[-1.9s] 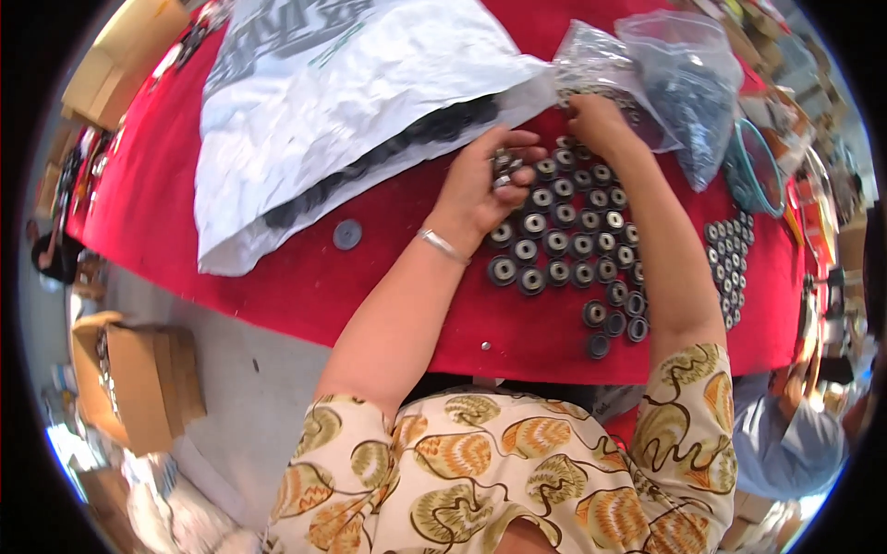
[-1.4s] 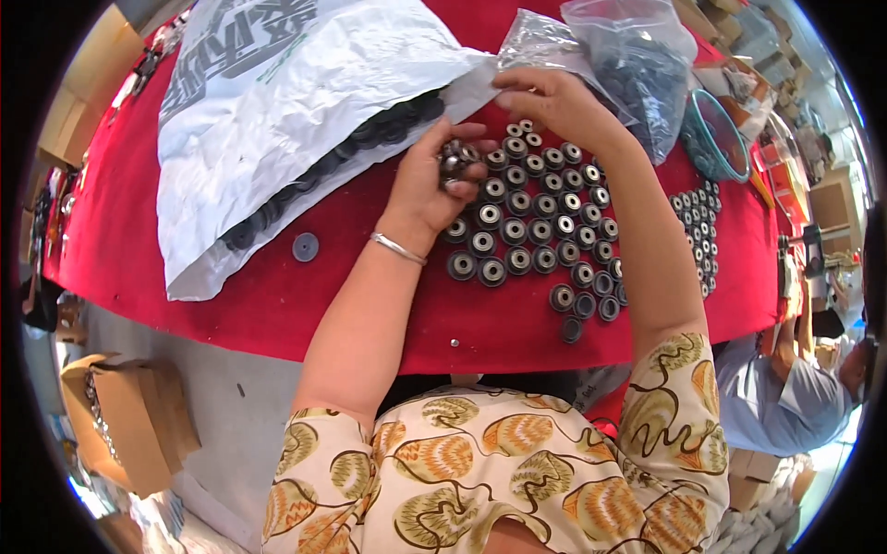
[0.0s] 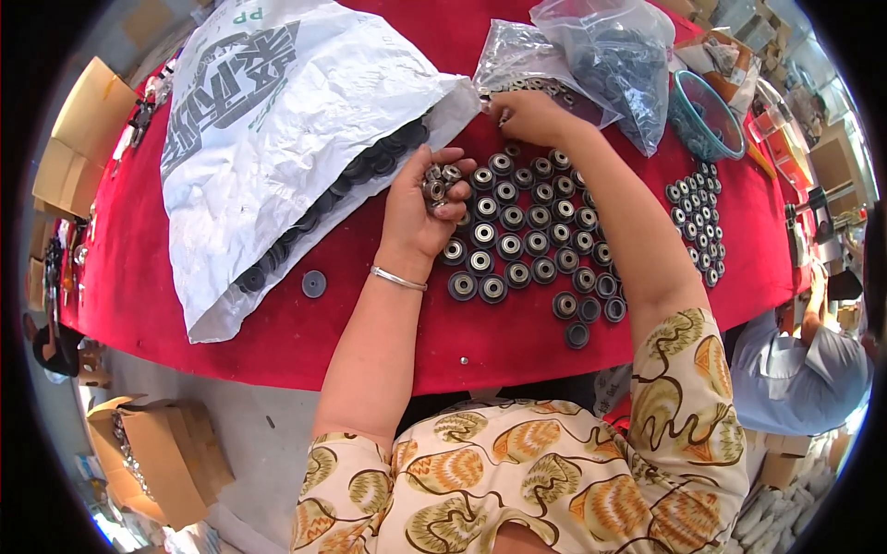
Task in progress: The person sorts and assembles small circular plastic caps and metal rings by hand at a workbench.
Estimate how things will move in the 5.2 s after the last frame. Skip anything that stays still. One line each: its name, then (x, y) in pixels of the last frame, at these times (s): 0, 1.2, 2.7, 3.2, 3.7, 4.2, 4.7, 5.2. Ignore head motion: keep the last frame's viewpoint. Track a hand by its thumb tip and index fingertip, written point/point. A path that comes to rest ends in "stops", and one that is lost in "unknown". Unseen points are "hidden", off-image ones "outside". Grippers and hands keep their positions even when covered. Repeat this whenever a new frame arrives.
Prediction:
handful of metal bearings: (441, 184) (436, 190) (448, 198) (448, 195) (441, 192) (414, 179) (406, 173) (427, 184)
left hand: (422, 145)/(458, 151) (413, 149)/(455, 148) (439, 157)/(473, 159) (433, 143)/(477, 155) (418, 150)/(459, 152) (389, 148)/(424, 142) (376, 146)/(414, 137) (409, 148)/(442, 146)
right hand: (507, 129)/(490, 114) (523, 118)/(534, 96) (472, 98)/(475, 88) (497, 106)/(489, 90) (513, 97)/(503, 76) (474, 140)/(463, 126) (459, 141)/(457, 129) (522, 119)/(531, 98)

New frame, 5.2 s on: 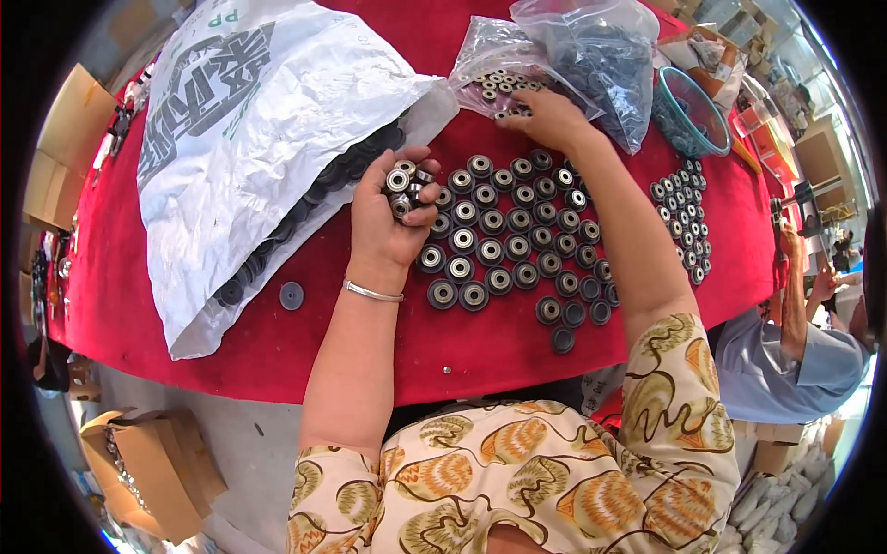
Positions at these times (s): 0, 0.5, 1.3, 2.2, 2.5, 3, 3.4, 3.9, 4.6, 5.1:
handful of metal bearings: (406, 188) (412, 187) (418, 187) (416, 187) (397, 189) (412, 197) (416, 196) (414, 192) (345, 195) (325, 287)
left hand: (386, 152)/(421, 149) (395, 150)/(430, 149) (392, 149)/(432, 149) (393, 155)/(432, 148) (376, 158)/(411, 150) (392, 162)/(429, 158) (398, 161)/(433, 155) (386, 152)/(425, 148) (319, 163)/(353, 148) (298, 252)/(331, 240)
right hand: (503, 118)/(513, 96) (488, 95)/(490, 86) (505, 99)/(498, 93) (431, 152)/(415, 142) (524, 99)/(519, 91) (492, 107)/(502, 93) (513, 113)/(512, 103) (457, 127)/(455, 120) (465, 180)/(457, 172) (410, 177)/(419, 164)

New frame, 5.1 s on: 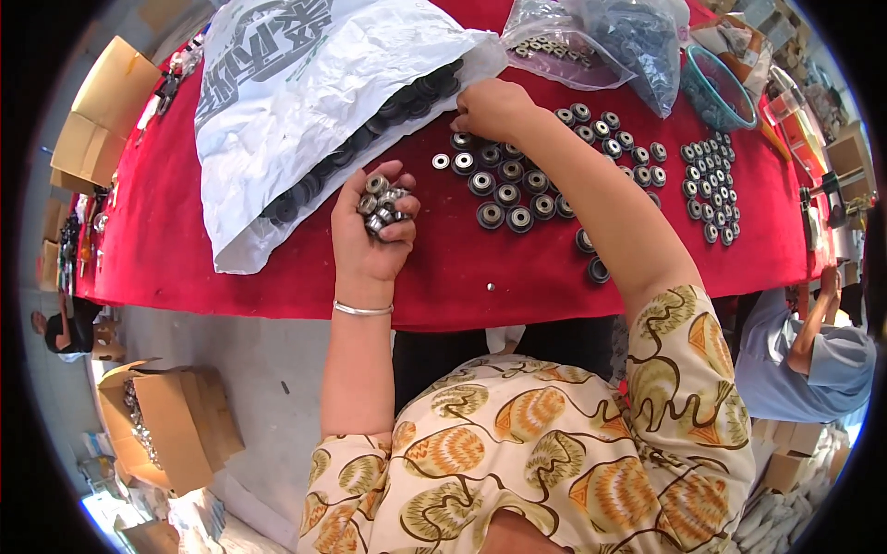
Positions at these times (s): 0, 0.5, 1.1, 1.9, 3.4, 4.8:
handful of metal bearings: (381, 205) (368, 236) (381, 241) (528, 195) (560, 178) (584, 207)
small metal bearing: hidden hidden hidden (649, 187) (639, 227) hidden
left hand: (359, 171)/(391, 162) (344, 208)/(374, 196) (357, 205)/(396, 194) (518, 153)/(551, 160) (551, 136)/(586, 150) (593, 165)/(614, 184)
right hand: (463, 123)/(471, 115) (442, 129)/(435, 125) (428, 167)/(424, 162) (653, 193)/(655, 174) (639, 236)/(646, 219) (617, 202)/(617, 183)

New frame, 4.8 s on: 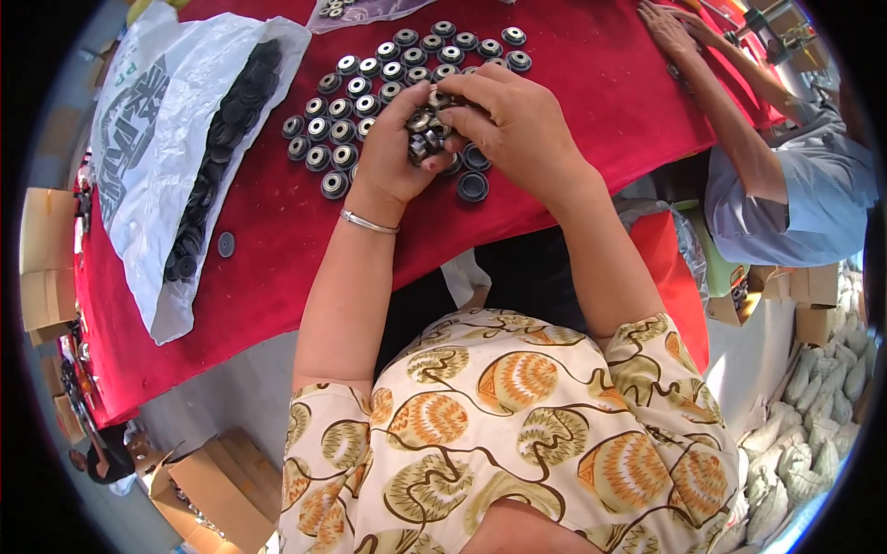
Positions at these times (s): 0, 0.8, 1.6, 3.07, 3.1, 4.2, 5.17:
handful of metal bearings: (427, 132) (402, 115) (406, 116) (413, 122) stops
small metal bearing: (439, 98) (497, 128) (503, 140) (515, 148) stops
left hand: (417, 83)/(450, 90) (381, 76)/(424, 73) (386, 76)/(426, 74) (400, 78)/(446, 77) stops
right hand: (452, 108)/(446, 89) (493, 135)/(490, 111) (518, 141)/(492, 121) (520, 155)/(521, 131) (519, 158)/(520, 135) (525, 151)/(524, 138) (531, 173)/(518, 148)

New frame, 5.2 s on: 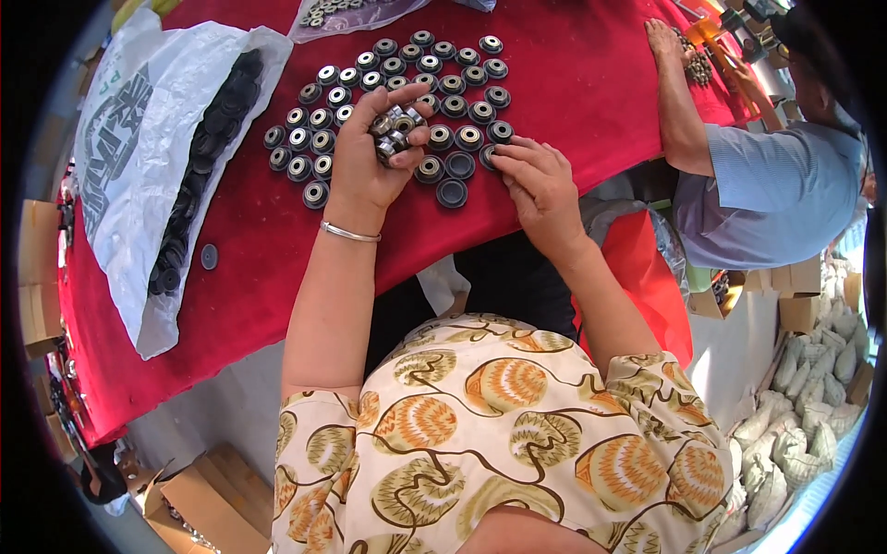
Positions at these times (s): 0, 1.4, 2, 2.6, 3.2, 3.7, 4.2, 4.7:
handful of metal bearings: (395, 132) (391, 125) (390, 127) (388, 128) (393, 127) (414, 141) (383, 126) (382, 124)
small metal bearing: hidden hidden hidden hidden hidden (435, 126) (470, 159) (466, 166)
left hand: (381, 88)/(425, 86) (368, 83)/(412, 79) (368, 85)/(412, 81) (366, 85)/(414, 79) (372, 83)/(421, 80) (405, 91)/(454, 99) (370, 85)/(414, 87) (362, 82)/(409, 80)
right hand: (511, 178)/(498, 154) (511, 161)/(509, 133) (459, 180)/(462, 145) (466, 170)/(474, 125) (507, 149)/(492, 121) (452, 135)/(443, 122) (474, 168)/(472, 150) (470, 170)/(466, 158)

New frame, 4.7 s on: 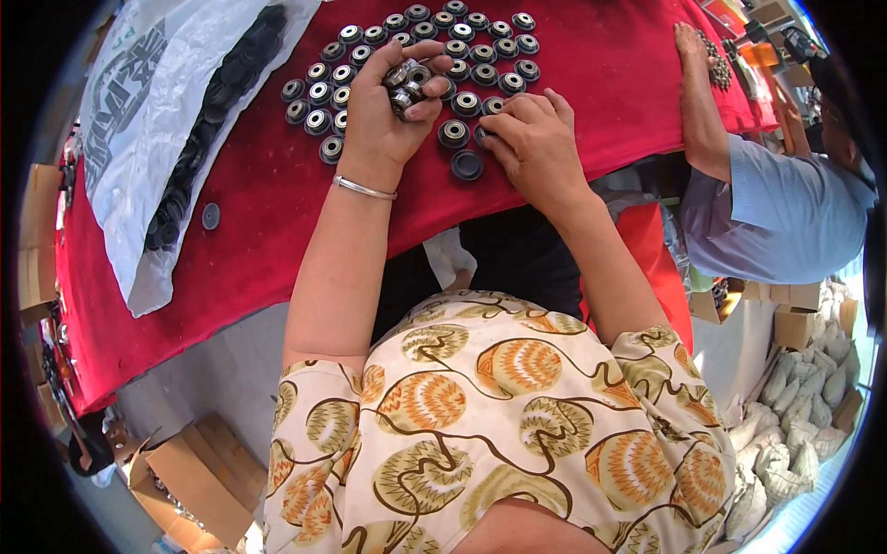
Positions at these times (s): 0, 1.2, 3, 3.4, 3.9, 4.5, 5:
handful of metal bearings: (407, 84) (435, 103) (277, 119) (291, 103) outside outside outside
bunch of black caps with bearings: (484, 132) (484, 132) (503, 114) (561, 62) (602, 30) (630, 25) (630, 25)
bunch of black caps with bearings: hidden (436, 35) (436, 35) (436, 35) (436, 35) (447, 35) (525, 25)
left hand: (391, 41)/(438, 44) (420, 41)/(477, 65) (235, 91)/(288, 72) (261, 64)/(314, 54) outside outside (499, 31)/(496, 18)
right hand: (490, 138)/(488, 126) (484, 91)/(489, 75) (437, 169)/(431, 137) (519, 99)/(508, 79) (559, 43)/(561, 25) (407, 55)/(400, 31) (498, 36)/(494, 20)

